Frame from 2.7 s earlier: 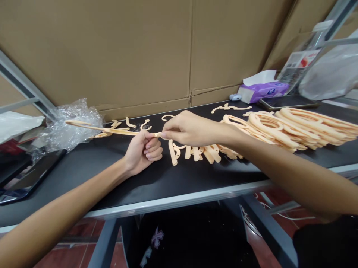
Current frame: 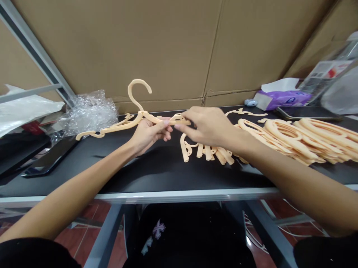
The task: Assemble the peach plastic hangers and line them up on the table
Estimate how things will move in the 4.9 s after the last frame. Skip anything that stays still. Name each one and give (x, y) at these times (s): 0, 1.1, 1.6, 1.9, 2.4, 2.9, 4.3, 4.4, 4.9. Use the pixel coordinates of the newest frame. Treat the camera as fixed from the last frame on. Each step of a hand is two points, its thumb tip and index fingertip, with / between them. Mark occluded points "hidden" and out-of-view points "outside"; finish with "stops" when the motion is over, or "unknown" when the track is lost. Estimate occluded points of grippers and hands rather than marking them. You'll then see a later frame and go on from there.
peach folding plastic hanger: (141, 115) (164, 95) (163, 96) (164, 98) (164, 122) (167, 140) (167, 142) (169, 140) (192, 110)
left hand: (175, 121)/(172, 124) (144, 110)/(132, 100) (149, 108)/(149, 104) (146, 109)/(148, 105) (141, 104)/(132, 104) (167, 123)/(160, 102) (177, 134)/(175, 127) (177, 132)/(175, 123) (174, 138)/(173, 133)
right hand: (177, 124)/(184, 121) (192, 111)/(190, 112) (193, 110)/(190, 112) (192, 112)/(188, 110) (193, 118)/(186, 120) (188, 128)/(182, 133) (179, 144)/(173, 131) (179, 142)/(174, 129) (193, 115)/(195, 102)

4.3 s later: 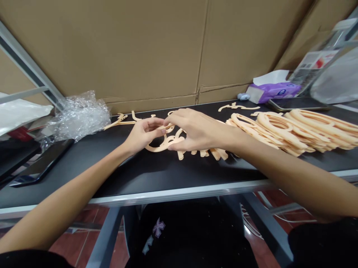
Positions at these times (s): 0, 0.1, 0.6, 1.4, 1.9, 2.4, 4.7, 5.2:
peach folding plastic hanger: (161, 141) (162, 139) (184, 107) (186, 109) (180, 122) (179, 131) (186, 142) (186, 142)
peach plastic hanger arm: hidden hidden (120, 124) (120, 124) (120, 124) (120, 124) (120, 124) (128, 122)
left hand: (170, 133)/(168, 125) (170, 131)/(168, 122) (168, 137)/(167, 132) (173, 144)/(177, 139) (173, 135)/(175, 137) (171, 132)/(169, 142) (178, 142)/(175, 143) (130, 126)/(134, 119)
right hand: (173, 143)/(167, 130) (173, 141)/(168, 128) (186, 113)/(187, 99) (184, 110)/(189, 102) (177, 122)/(183, 117) (177, 132)/(186, 130) unknown

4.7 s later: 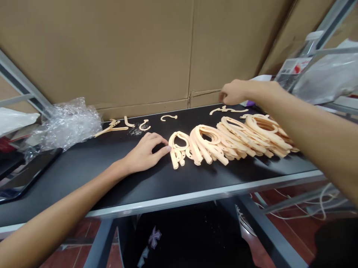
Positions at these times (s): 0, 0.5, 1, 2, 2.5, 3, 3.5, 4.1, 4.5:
peach plastic hanger hook: (144, 126) (144, 126) (144, 126) (145, 128) (152, 130) (154, 118) (134, 118) (131, 118) (137, 123)
peach plastic hanger arm: (112, 130) (120, 129) (124, 132) (132, 136) (136, 138) (145, 143) (142, 144) (145, 139) (159, 128)
left hand: (171, 148)/(169, 149) (123, 132)/(127, 125) (120, 133)/(124, 131) (135, 128)/(139, 134) (136, 138)/(143, 137) (147, 138)/(150, 137) (139, 131)/(139, 131) (141, 132)/(139, 130) (147, 138)/(144, 135)

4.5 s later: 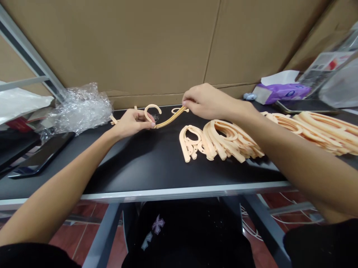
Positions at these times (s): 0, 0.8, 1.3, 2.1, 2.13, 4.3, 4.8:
peach plastic hanger hook: (150, 111) (156, 111) (158, 108) (159, 113) (159, 113) (149, 115) (134, 98)
peach plastic hanger arm: (171, 119) (176, 116) (180, 111) (182, 108) (182, 107) hidden (168, 109)
left hand: (157, 127)/(154, 124) (165, 127)/(159, 127) (167, 125)/(162, 124) (169, 131)/(165, 126) (169, 131)/(166, 127) (163, 121)/(158, 121) (152, 110)/(147, 108)
right hand: (185, 103)/(183, 110) (181, 97)/(179, 103) (177, 105)/(176, 102) (178, 111)/(173, 115) (178, 111)/(172, 114) unknown

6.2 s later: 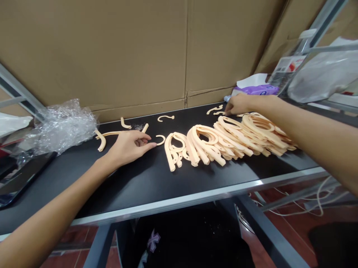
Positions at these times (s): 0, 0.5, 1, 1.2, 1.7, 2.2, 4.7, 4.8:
peach plastic hanger hook: (160, 141) (162, 139) (157, 134) (159, 129) (160, 134) (156, 126) (114, 91) (124, 91)
peach plastic hanger arm: (144, 130) (144, 129) (127, 137) (121, 135) (117, 145) (117, 147) (85, 131) hidden
peach plastic hanger arm: (113, 133) (113, 133) (113, 133) (113, 133) (113, 133) (113, 133) (142, 112) (145, 105)
left hand: (154, 142)/(151, 142) (146, 144)/(151, 143) (149, 144)/(151, 143) (150, 142)/(151, 141) (149, 143)/(148, 142) (151, 140)/(152, 139) (120, 115)/(121, 113) (131, 119)/(131, 116)
right hand: (227, 114)/(227, 113) (226, 113)/(229, 113) (226, 114)/(227, 114) (226, 114)/(226, 113) (226, 113)/(225, 112) (226, 113)/(224, 113) (164, 107)/(159, 109) (167, 105)/(161, 107)

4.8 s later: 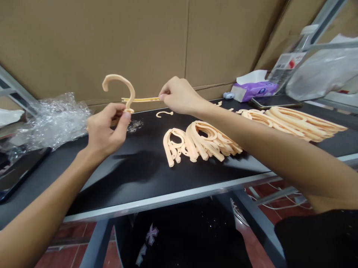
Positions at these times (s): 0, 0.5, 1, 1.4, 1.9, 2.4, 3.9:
peach plastic hanger hook: (121, 84) (134, 90) (131, 105) (132, 112) (131, 121) (135, 125) (133, 116)
peach plastic hanger arm: (143, 100) (149, 99) (176, 99) (177, 107) (171, 114) (173, 121) (171, 113)
left hand: (128, 114)/(129, 111) (141, 121)/(145, 118) (145, 126)/(148, 124) (141, 127)/(143, 119) (142, 128)/(144, 128) (141, 131)/(144, 128) (143, 129)/(141, 128)
right hand: (166, 100)/(160, 102) (143, 133)/(145, 132) (157, 115)/(157, 112) (156, 115)/(158, 112) (154, 121)/(155, 123) (155, 125)/(154, 131) (152, 119)/(155, 121)

